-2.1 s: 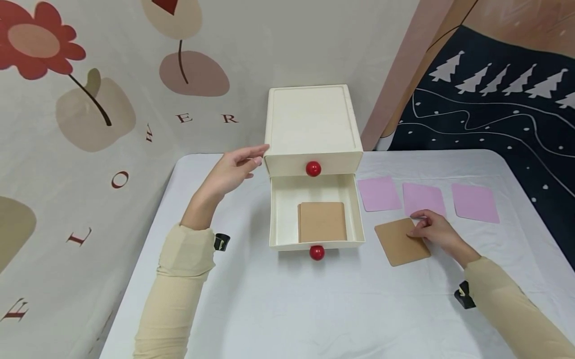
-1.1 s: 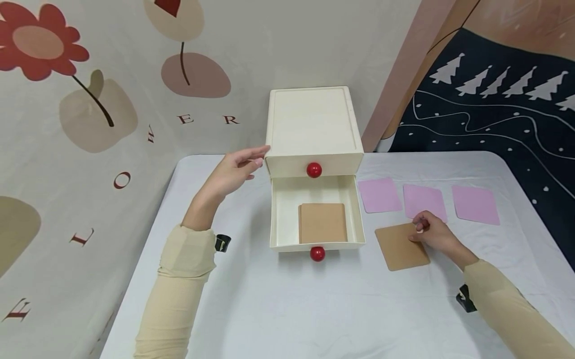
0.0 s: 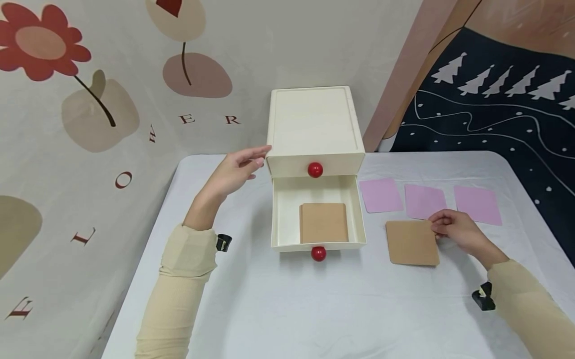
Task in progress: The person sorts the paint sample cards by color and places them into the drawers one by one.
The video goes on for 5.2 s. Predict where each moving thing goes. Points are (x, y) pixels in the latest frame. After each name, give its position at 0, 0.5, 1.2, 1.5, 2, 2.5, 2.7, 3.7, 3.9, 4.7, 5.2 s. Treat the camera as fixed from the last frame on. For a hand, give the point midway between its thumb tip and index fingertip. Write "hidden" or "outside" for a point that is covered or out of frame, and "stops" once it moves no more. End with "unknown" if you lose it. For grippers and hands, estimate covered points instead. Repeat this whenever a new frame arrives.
brown paint sample card: (412, 243) (418, 215) (370, 200) (348, 206) (329, 222) (329, 222) (329, 222) (327, 219) (327, 208) hidden hidden
cream drawer with red knob: (318, 216) (318, 216) (318, 216) (318, 216) (318, 216) (318, 216) (318, 216) (318, 214) (318, 206) (315, 189) (315, 185)
right hand: (425, 225) (435, 196) (384, 178) (363, 184) (351, 191) (356, 200) (351, 215) (323, 263) (323, 249) (320, 198) (316, 207)

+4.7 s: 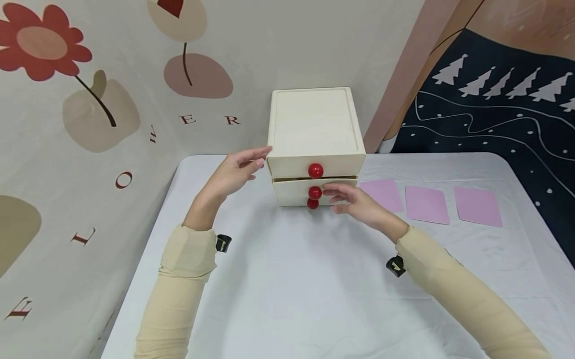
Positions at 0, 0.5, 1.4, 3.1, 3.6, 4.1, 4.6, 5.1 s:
cream drawer with red knob: (313, 202) (313, 202) (313, 209) (316, 226) stops
right hand: (320, 199) (316, 208) (310, 227) (412, 202) unknown

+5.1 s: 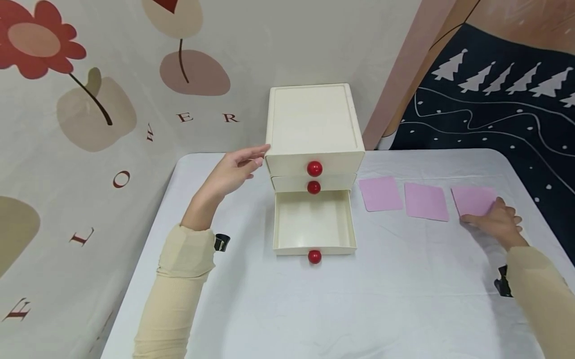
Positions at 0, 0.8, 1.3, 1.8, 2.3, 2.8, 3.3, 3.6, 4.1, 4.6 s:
pink paint sample card: (474, 202) (394, 207) (342, 219) (325, 223) (322, 229) stops
right hand: (476, 209) (400, 214) (346, 224) (326, 226) (361, 211) (416, 196) (417, 202) (415, 202) (425, 206) (428, 209)

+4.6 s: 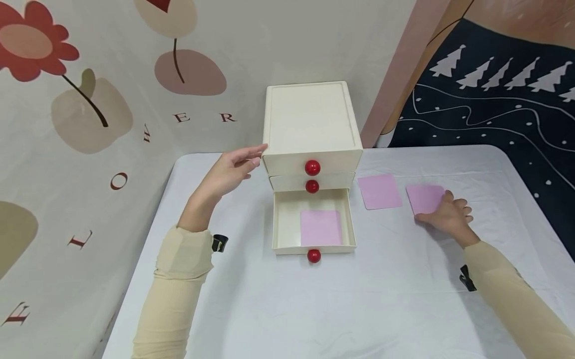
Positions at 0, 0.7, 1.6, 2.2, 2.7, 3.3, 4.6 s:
pink paint sample card: (427, 201) (391, 210) (327, 220) (317, 227) stops
right hand: (427, 207) (394, 215) (328, 222) (325, 221) (346, 211) (381, 195) (374, 198)

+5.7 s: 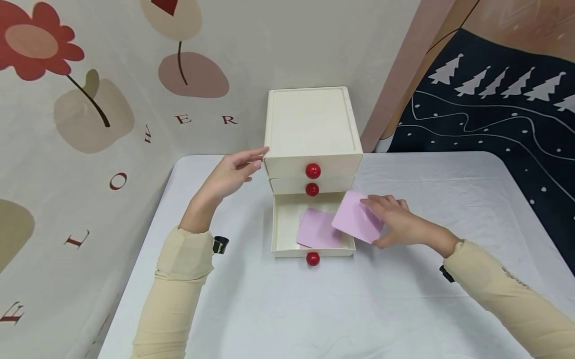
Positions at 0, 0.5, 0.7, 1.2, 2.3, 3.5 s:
cream drawer with red knob: (313, 226) (313, 226) (313, 226) (313, 226) (313, 226) (312, 205)
pink paint sample card: (360, 216) (334, 221) (326, 222) (320, 227) (320, 227) (320, 197)
right hand: (362, 224) (335, 229) (326, 229) (327, 228) (322, 271) (316, 221)

